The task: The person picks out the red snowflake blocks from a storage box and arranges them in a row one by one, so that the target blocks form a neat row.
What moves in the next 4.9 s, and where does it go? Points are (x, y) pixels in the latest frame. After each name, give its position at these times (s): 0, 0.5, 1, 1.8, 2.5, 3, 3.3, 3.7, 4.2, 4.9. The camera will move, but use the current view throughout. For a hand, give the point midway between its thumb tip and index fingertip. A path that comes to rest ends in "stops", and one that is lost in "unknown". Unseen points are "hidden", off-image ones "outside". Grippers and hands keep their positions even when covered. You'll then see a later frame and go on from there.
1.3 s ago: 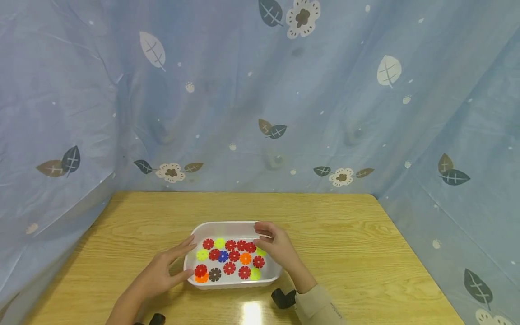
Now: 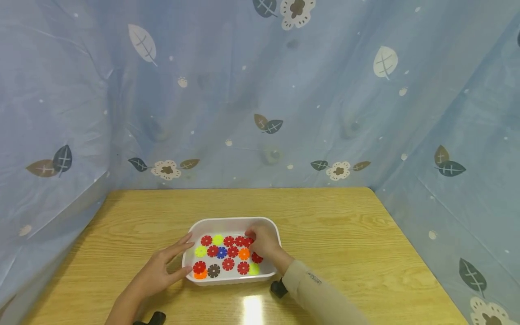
red snowflake block: (249, 242) (249, 242) (248, 241) (245, 237) (275, 216) (288, 213) stops
right hand: (248, 245) (248, 245) (249, 247) (244, 239) (276, 217) (289, 213) (289, 212) (289, 213) (288, 213) (292, 210)

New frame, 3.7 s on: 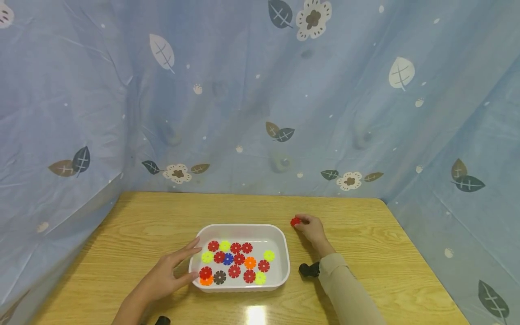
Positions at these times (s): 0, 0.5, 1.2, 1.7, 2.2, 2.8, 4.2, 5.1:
right hand: (297, 221) (297, 221) (300, 219) (286, 223) (267, 235) (255, 248) (263, 268) (263, 267)

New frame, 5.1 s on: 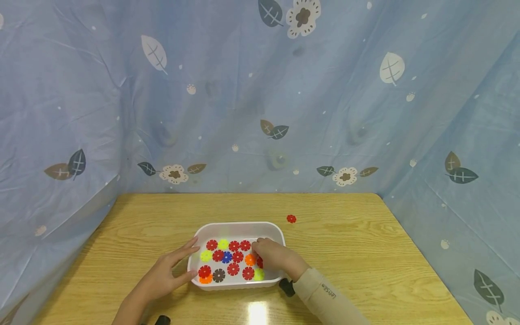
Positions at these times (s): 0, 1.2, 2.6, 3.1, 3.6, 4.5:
red snowflake block: (260, 262) (257, 259) (282, 224) (301, 218) stops
right hand: (261, 263) (259, 266) (283, 225) (302, 217) stops

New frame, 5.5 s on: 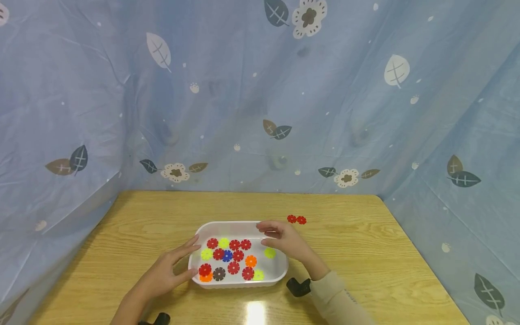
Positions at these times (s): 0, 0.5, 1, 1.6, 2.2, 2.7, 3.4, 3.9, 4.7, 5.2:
red snowflake block: (248, 274) (248, 274) (248, 274) (248, 273) (248, 267) (247, 256) (256, 242) (285, 223) (311, 218) (312, 220)
right hand: (260, 236) (246, 262) (244, 276) (245, 279) (244, 277) (243, 263) (255, 243) (285, 224) (313, 219) (315, 220)

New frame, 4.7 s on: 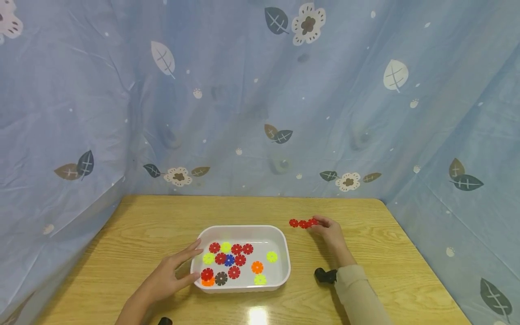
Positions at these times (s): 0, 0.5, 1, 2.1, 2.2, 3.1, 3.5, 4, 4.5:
right hand: (315, 222) (316, 223) (316, 223) (281, 229) (275, 232) (246, 241) (246, 247) (247, 253) (248, 256)

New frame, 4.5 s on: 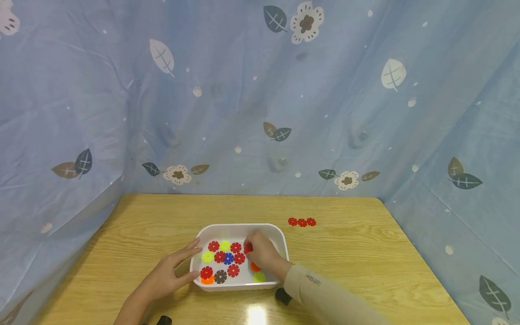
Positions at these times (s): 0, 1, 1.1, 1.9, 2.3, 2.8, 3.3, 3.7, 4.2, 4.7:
red snowflake block: (249, 248) (252, 238) (255, 235) (300, 222) (315, 218) (321, 220) stops
right hand: (246, 254) (253, 240) (257, 237) (304, 223) (318, 220) (324, 221) (325, 223) (326, 222) (315, 220) (288, 227)

